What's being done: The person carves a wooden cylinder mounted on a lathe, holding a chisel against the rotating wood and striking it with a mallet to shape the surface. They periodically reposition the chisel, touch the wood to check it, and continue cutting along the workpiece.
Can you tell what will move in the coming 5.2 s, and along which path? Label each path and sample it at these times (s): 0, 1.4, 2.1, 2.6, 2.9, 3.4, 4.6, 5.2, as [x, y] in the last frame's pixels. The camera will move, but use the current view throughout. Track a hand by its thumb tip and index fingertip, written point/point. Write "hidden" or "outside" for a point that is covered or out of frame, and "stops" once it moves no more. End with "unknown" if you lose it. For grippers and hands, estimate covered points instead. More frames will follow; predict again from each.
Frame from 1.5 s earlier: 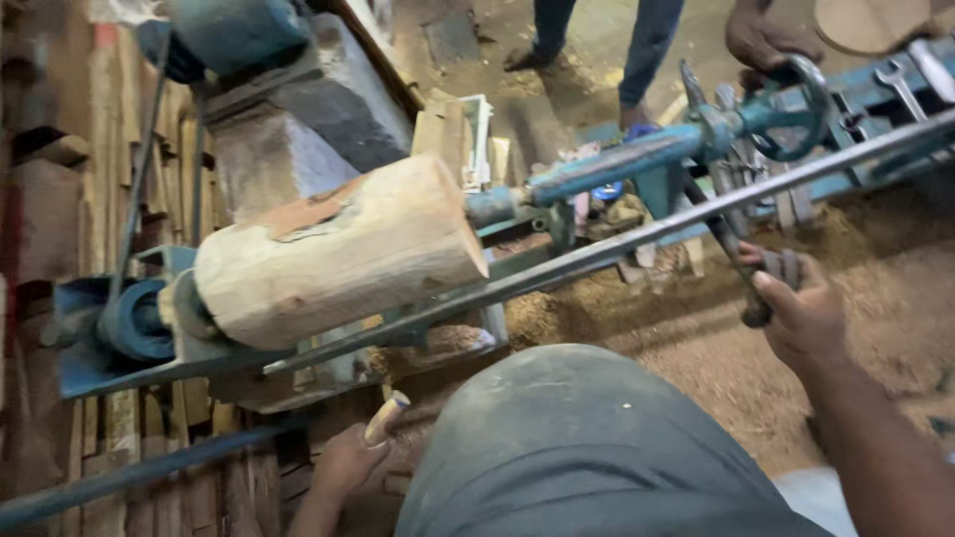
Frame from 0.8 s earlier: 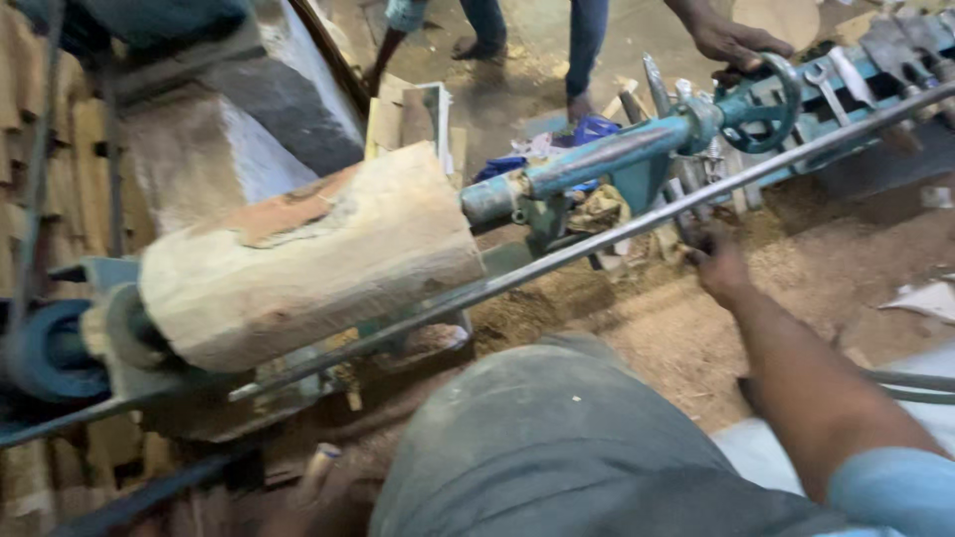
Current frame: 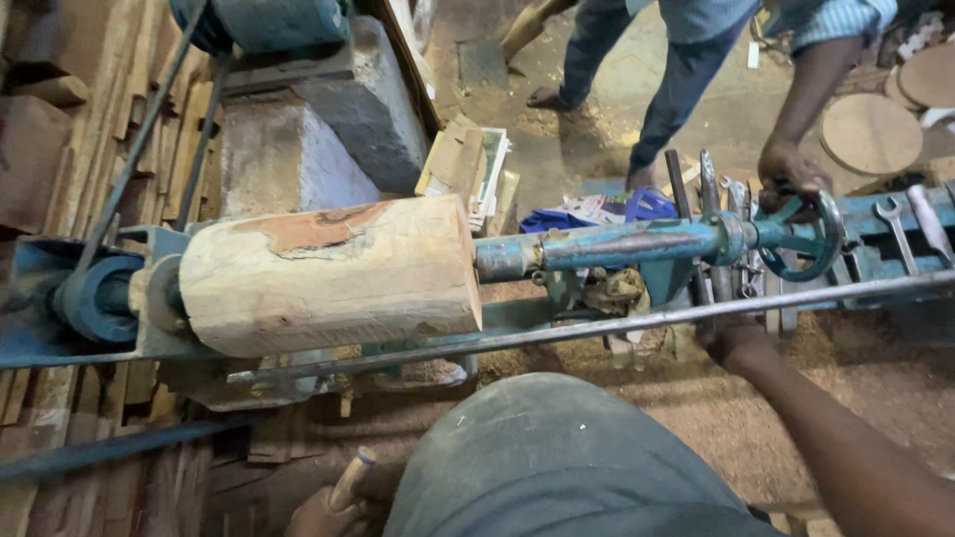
wide chisel with wooden handle: [346, 486] [532, 314] [598, 241] [587, 224] stops
wooden mallet: hidden [767, 237] [775, 292] [769, 283] [766, 278] [765, 272] [755, 262] [754, 260]
left hand: [370, 504]/[362, 504] [584, 318]/[602, 292] [664, 228]/[666, 213] [652, 214]/[651, 194] [651, 218]/[646, 197] [644, 208]/[647, 192] stops
right hand: [692, 333]/[707, 328] [753, 216]/[754, 214] [756, 353]/[742, 337] [761, 340]/[748, 320] [756, 337]/[740, 315] [755, 338]/[740, 314] [750, 328]/[734, 301] [748, 325]/[732, 299]

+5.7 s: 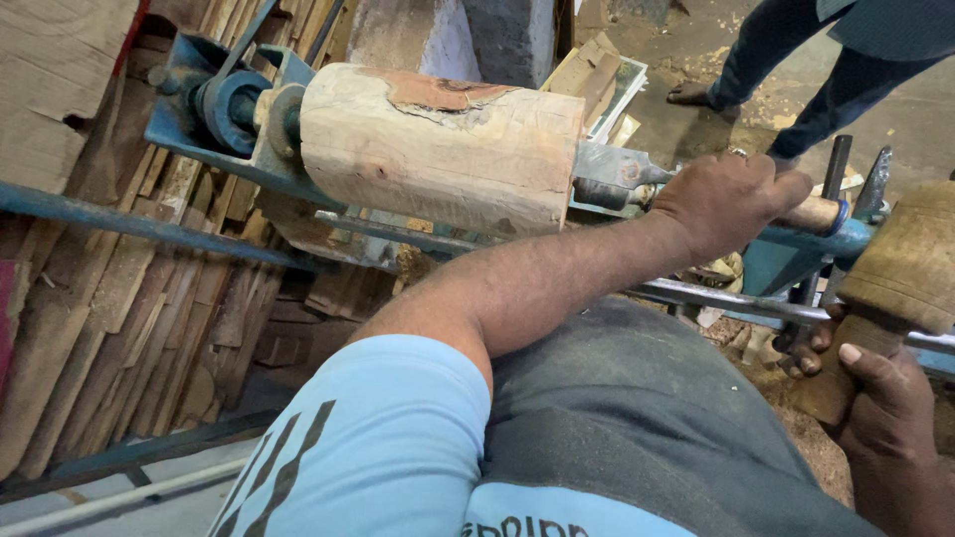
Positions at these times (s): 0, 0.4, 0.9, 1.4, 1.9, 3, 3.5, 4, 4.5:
wooden mallet: [891, 288] [891, 289] [872, 269] [882, 268] [874, 273] [870, 269] [937, 304] [930, 332] [895, 259]
left hand: [782, 193]/[796, 181] [779, 192]/[786, 181] [779, 192]/[786, 185] [775, 186]/[788, 182] [787, 195]/[789, 189] [780, 183]/[784, 176] [782, 177]/[785, 170] [786, 176]/[788, 167] [789, 164]/[803, 154]
right hand: [844, 359]/[837, 326] [839, 355]/[833, 322] [807, 334]/[803, 324] [810, 331]/[806, 317] [795, 349]/[794, 353] [810, 343]/[806, 340] [886, 324]/[878, 324] [857, 329]/[890, 319] [823, 337]/[829, 321]

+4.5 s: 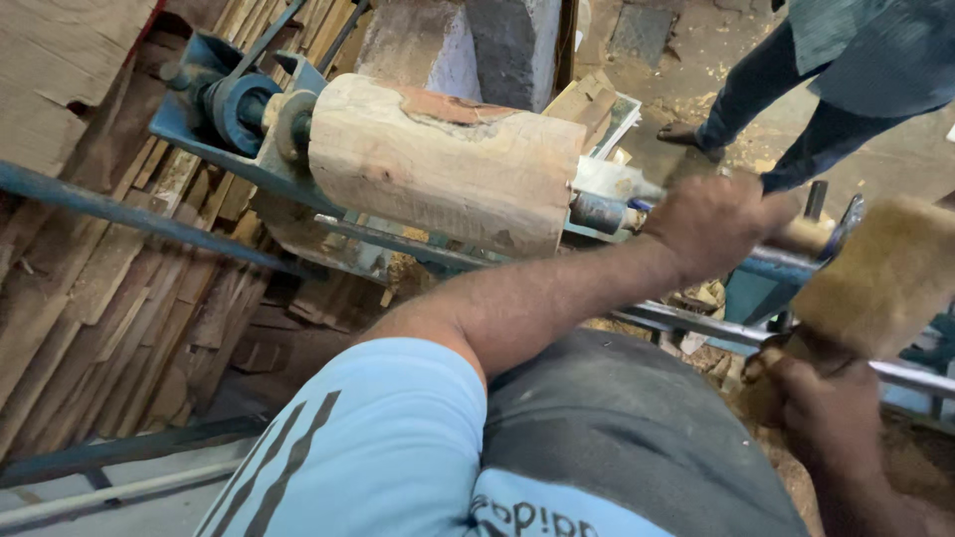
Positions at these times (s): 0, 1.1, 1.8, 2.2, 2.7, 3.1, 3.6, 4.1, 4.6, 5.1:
wide chisel with wooden handle: [701, 207] hidden [719, 202] [689, 197] [687, 194] [693, 189] [689, 197] [694, 191] stops
wooden mallet: [865, 298] [878, 381] [881, 363] [872, 366] [865, 321] [889, 322] [845, 272] [901, 336] [904, 345] [861, 256]
right hand: [798, 369]/[804, 354] [809, 421]/[807, 401] [823, 401]/[816, 385] [814, 405]/[816, 384] [792, 361]/[795, 351] [833, 319]/[833, 317] [801, 328]/[812, 322] [840, 335]/[835, 331] [867, 328]/[864, 312] [835, 322]/[826, 324]

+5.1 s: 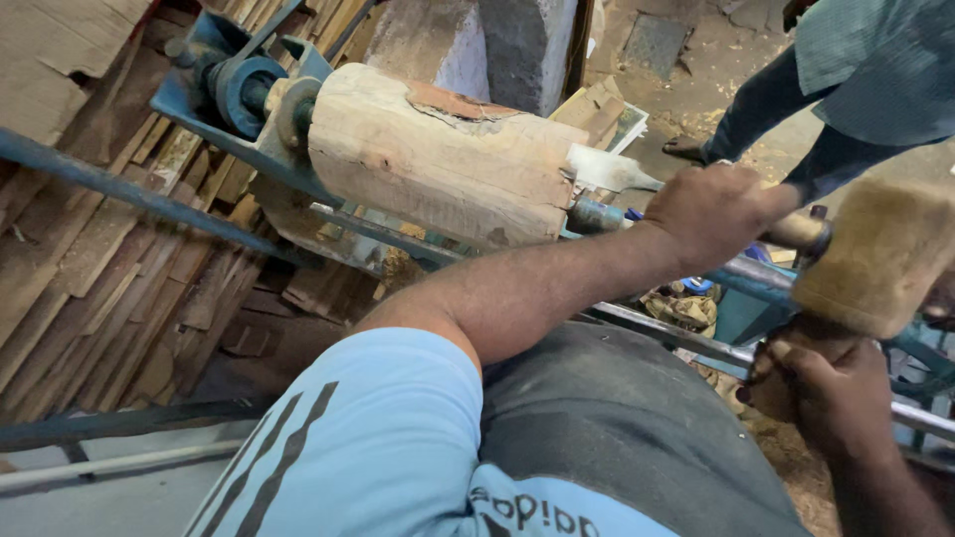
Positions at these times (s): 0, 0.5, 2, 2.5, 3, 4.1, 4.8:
wide chisel with wooden handle: [695, 200] [649, 173] [733, 190] [731, 179] [727, 170] [696, 203] [700, 195]
wooden mallet: [862, 283] [863, 278] [930, 340] outside [954, 312] [928, 362] [890, 260]
left hand: [774, 217]/[778, 204] [739, 179]/[734, 172] [826, 186]/[824, 176] [817, 175]/[812, 165] [814, 173]/[802, 153] [779, 214]/[776, 205] [780, 210]/[782, 188]
right hand: [832, 349]/[823, 350] [791, 349]/[792, 331] [901, 348]/[877, 343] [897, 346]/[902, 328] [863, 329]/[876, 314] [892, 352]/[901, 332] [830, 336]/[835, 324]

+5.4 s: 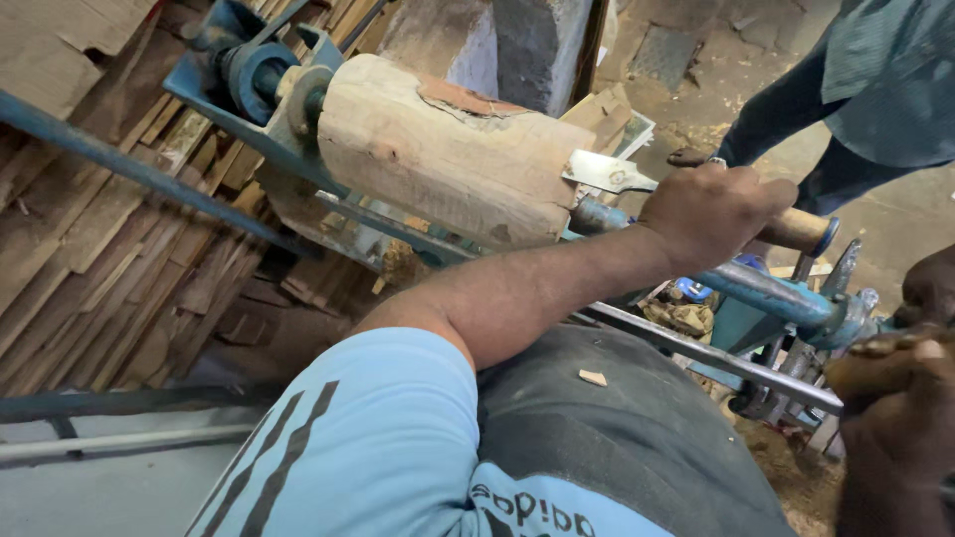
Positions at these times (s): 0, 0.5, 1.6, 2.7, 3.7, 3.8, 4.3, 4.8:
wide chisel with wooden handle: [697, 201] [694, 193] [687, 185] [676, 186] [672, 190] [671, 189] [668, 191] [635, 198]
wooden mallet: [895, 373] [872, 277] [879, 260] [880, 268] [828, 271] [894, 286] [876, 293] [779, 290]
left hand: [771, 216]/[771, 201] [777, 218]/[772, 191] [766, 194]/[762, 182] [746, 192]/[749, 187] [740, 200]/[745, 196] [742, 201]/[745, 197] [749, 221]/[736, 203] [694, 244]/[700, 232]
right hand: [863, 342]/[854, 347] [798, 337]/[823, 315] [796, 334]/[799, 327] [799, 333]/[805, 316] [774, 335]/[784, 329] [778, 335]/[785, 333] [761, 325]/[764, 322] [727, 341]/[733, 326]

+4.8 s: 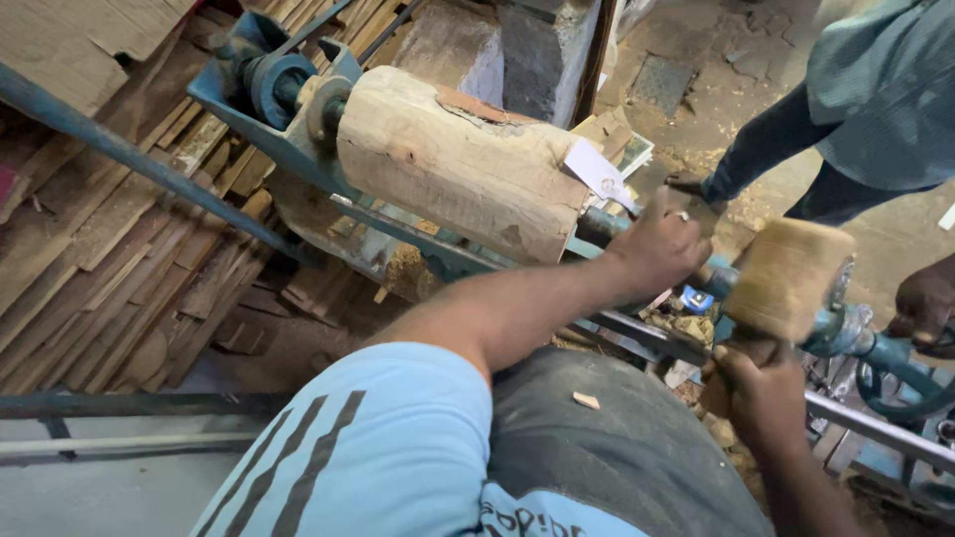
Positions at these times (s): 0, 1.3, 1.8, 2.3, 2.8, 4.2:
wide chisel with wooden handle: [639, 212] [530, 145] [513, 137] [522, 135] [495, 82] [399, 210]
wooden mallet: [779, 303] [807, 350] [814, 361] [769, 338] [767, 344] [741, 384]
left hand: [696, 257]/[701, 246] [568, 157]/[542, 127] [566, 161]/[524, 122] [580, 169]/[542, 134] [525, 122]/[502, 84] [461, 219]/[441, 159]
right hand: [729, 353]/[735, 338] [752, 395]/[745, 395] [758, 402]/[747, 403] [723, 387]/[725, 385] [712, 398]/[718, 389] [664, 454]/[677, 434]

